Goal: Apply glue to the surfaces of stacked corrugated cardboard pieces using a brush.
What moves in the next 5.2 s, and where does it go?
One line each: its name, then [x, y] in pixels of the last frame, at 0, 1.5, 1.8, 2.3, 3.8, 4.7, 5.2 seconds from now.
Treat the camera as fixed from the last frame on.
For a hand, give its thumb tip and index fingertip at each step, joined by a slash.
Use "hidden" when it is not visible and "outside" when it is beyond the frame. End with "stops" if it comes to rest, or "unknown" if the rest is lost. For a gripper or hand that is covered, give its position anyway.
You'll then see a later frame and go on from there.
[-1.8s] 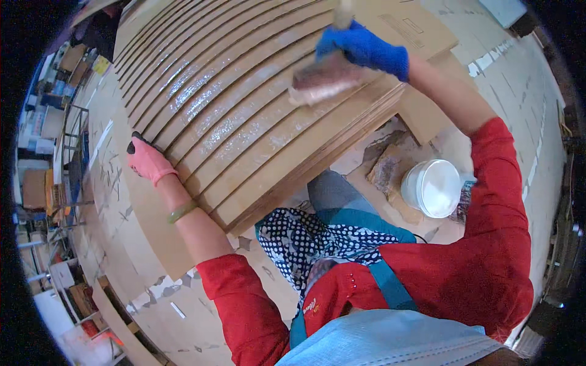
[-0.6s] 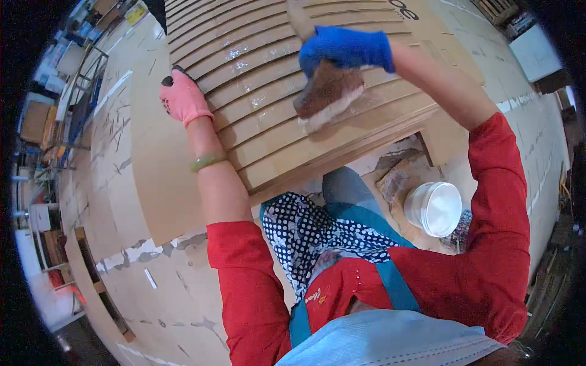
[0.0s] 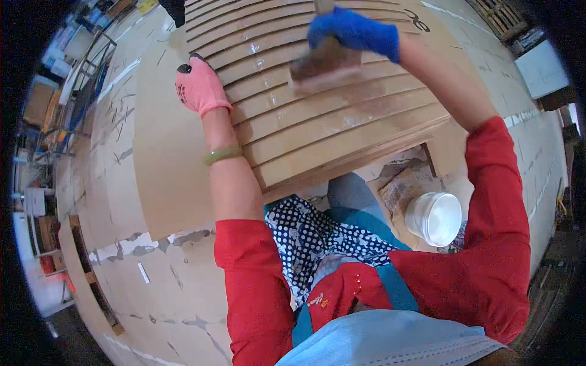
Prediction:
wide wooden-handled glue brush: [325, 49] [330, 106] [367, 146] [331, 111] outside [419, 112] [414, 107]
left hand: [198, 55]/[199, 66] [212, 43]/[208, 53] [203, 47]/[196, 61] [321, 107]/[303, 77] outside [421, 98]/[407, 97] [419, 93]/[411, 88]
right hand: [316, 26]/[318, 31] [348, 128]/[346, 121] [358, 140]/[354, 137] [353, 97]/[345, 83] [425, 51]/[417, 61] [435, 51]/[427, 61] [438, 52]/[430, 61]

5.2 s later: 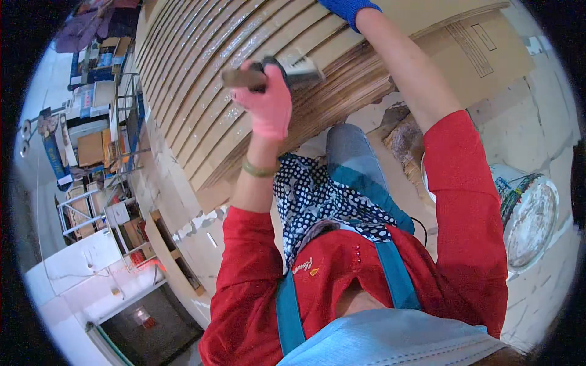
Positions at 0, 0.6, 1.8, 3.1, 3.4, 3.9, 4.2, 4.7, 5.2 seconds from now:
wide wooden-handled glue brush: [275, 76] [230, 74] [267, 40] [192, 165] [231, 142] [226, 83] [219, 57] [210, 18] [288, 105]
left hand: [271, 59]/[260, 60] [216, 78]/[211, 66] [249, 32]/[245, 39] [191, 156]/[190, 155] [207, 130]/[211, 133] [204, 62]/[206, 66] outside [206, 9]/[205, 20] [273, 80]/[269, 88]

